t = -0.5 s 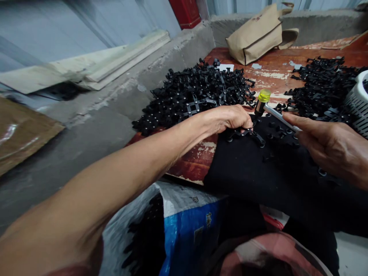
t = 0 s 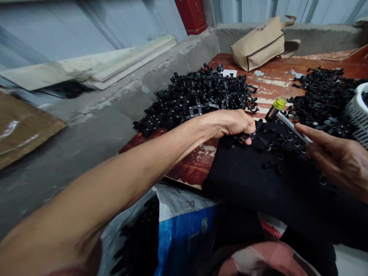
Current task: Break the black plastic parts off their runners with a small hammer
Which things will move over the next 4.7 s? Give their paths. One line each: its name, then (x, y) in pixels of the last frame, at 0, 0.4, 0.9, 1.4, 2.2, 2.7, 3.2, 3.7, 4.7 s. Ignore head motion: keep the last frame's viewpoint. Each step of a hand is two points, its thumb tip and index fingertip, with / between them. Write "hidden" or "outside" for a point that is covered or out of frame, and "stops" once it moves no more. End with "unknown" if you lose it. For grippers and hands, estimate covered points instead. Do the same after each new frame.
small hammer with yellow tip: hidden (311, 147) (314, 150) (313, 150) hidden hidden (298, 130) (359, 188) (361, 193)
left hand: (254, 134)/(249, 137) (256, 131)/(252, 137) (257, 131)/(251, 138) (254, 131)/(250, 138) (255, 134)/(252, 140) (257, 135)/(250, 139) (256, 136)/(249, 138) (264, 136)/(251, 143) (306, 163)/(295, 170)

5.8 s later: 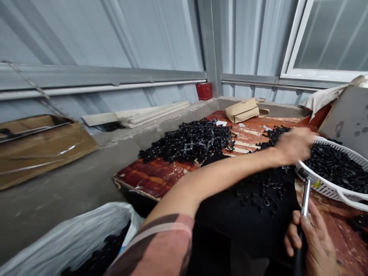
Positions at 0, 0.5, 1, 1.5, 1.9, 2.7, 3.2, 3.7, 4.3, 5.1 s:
small hammer with yellow tip: (304, 213) (305, 213) (307, 216) (311, 224) (308, 226) (302, 222) (297, 221) (295, 220) (295, 219) (259, 191)
black plastic cross-linked part: hidden hidden (274, 159) (277, 204) (277, 210) (220, 193) (226, 176) (226, 174) (226, 175) (227, 178)
left hand: (307, 148)/(312, 147) (268, 152)/(264, 154) (271, 156)/(270, 157) (278, 194)/(273, 187) (277, 193)/(276, 198) (223, 188)/(220, 196) (230, 169)/(225, 175) stops
right hand: (303, 213)/(305, 197) (302, 213)/(304, 197) (302, 213)/(297, 206) (302, 216)/(295, 213) (297, 220)/(294, 216) (292, 222)/(289, 217) (286, 225)/(286, 218) (287, 225)/(287, 217) (285, 222)/(284, 218) (262, 204)/(257, 181)

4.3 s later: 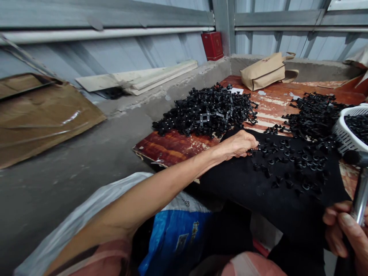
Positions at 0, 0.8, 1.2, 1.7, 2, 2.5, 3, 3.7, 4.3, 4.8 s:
small hammer with yellow tip: (358, 213) (305, 174) (298, 158) (284, 156) (291, 162) (267, 152) (263, 149) (292, 155) (283, 155) (309, 176)
black plastic cross-linked part: (253, 151) (256, 154) (255, 154) (254, 156) (253, 155) (223, 151) (217, 161) (253, 171) (258, 159) (249, 156)
left hand: (259, 144)/(252, 150) (258, 144)/(253, 152) (257, 145)/(250, 151) (256, 146)/(250, 152) (256, 145)/(249, 153) (222, 149)/(219, 158) (212, 159)/(215, 167) (256, 163)/(254, 158) (258, 150)/(248, 148) (255, 150)/(247, 153)
right hand: (339, 214)/(336, 208) (308, 190)/(301, 163) (308, 180)/(298, 147) (302, 183)/(289, 153) (296, 177)/(289, 153) (263, 158)/(268, 156) (258, 157)/(261, 155) (274, 157)/(275, 159) (266, 153)/(267, 157) (292, 176)/(291, 172)

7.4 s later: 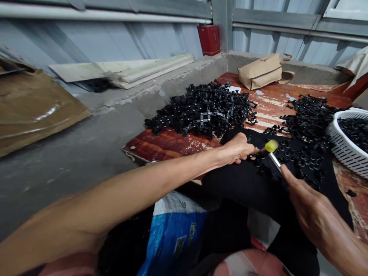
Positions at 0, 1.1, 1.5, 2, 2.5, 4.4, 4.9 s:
small hammer with yellow tip: (282, 170) (267, 152) (298, 162) (281, 165) (303, 186) hidden hidden
black plastic cross-linked part: (255, 156) (237, 157) (247, 159) (249, 159) (251, 162) stops
left hand: (261, 151)/(252, 157) (241, 153)/(240, 155) (248, 157)/(250, 160) (250, 157)/(251, 160) (253, 159)/(252, 161) (250, 160)/(250, 162) (250, 160)/(249, 163)
right hand: (293, 197)/(283, 167) (259, 157)/(262, 158) (283, 161)/(282, 174) (270, 167)/(263, 163) (295, 186)/(281, 196) unknown

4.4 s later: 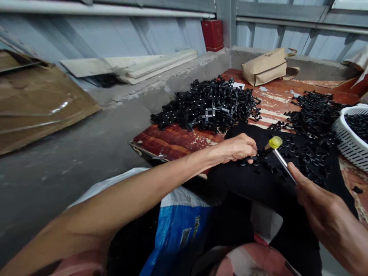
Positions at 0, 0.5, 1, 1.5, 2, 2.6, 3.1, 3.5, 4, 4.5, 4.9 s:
small hammer with yellow tip: hidden hidden hidden (273, 172) (270, 174) (301, 192) (302, 171) (305, 185) (310, 203) (317, 216) (316, 216)
black plastic cross-linked part: (254, 158) (255, 159) (254, 158) (223, 153) (223, 153) (251, 154) (272, 185) (271, 175) (241, 172) (246, 168) (246, 170)
left hand: (255, 155)/(255, 157) (255, 155)/(254, 158) (254, 155)/(253, 157) (233, 151)/(230, 153) (231, 149)/(227, 151) (256, 150)/(254, 151) (271, 184)/(274, 186) (270, 163)/(266, 168) (256, 168)/(257, 168) (260, 161)/(255, 161) (259, 163)/(254, 163)

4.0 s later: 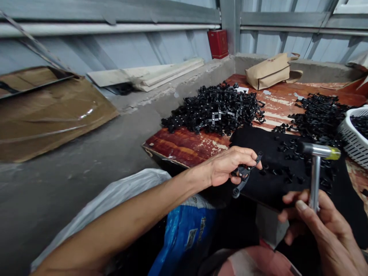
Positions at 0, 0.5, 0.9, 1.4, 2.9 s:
small hammer with yellow tip: (314, 202) (322, 216) (321, 216) (320, 216) hidden
black plastic cross-linked part: (245, 172) (250, 169) (250, 170) (251, 171) (252, 167)
right hand: (297, 204)/(291, 200) (308, 212)/(305, 213) (305, 211)/(304, 212) (305, 212)/(302, 211) unknown

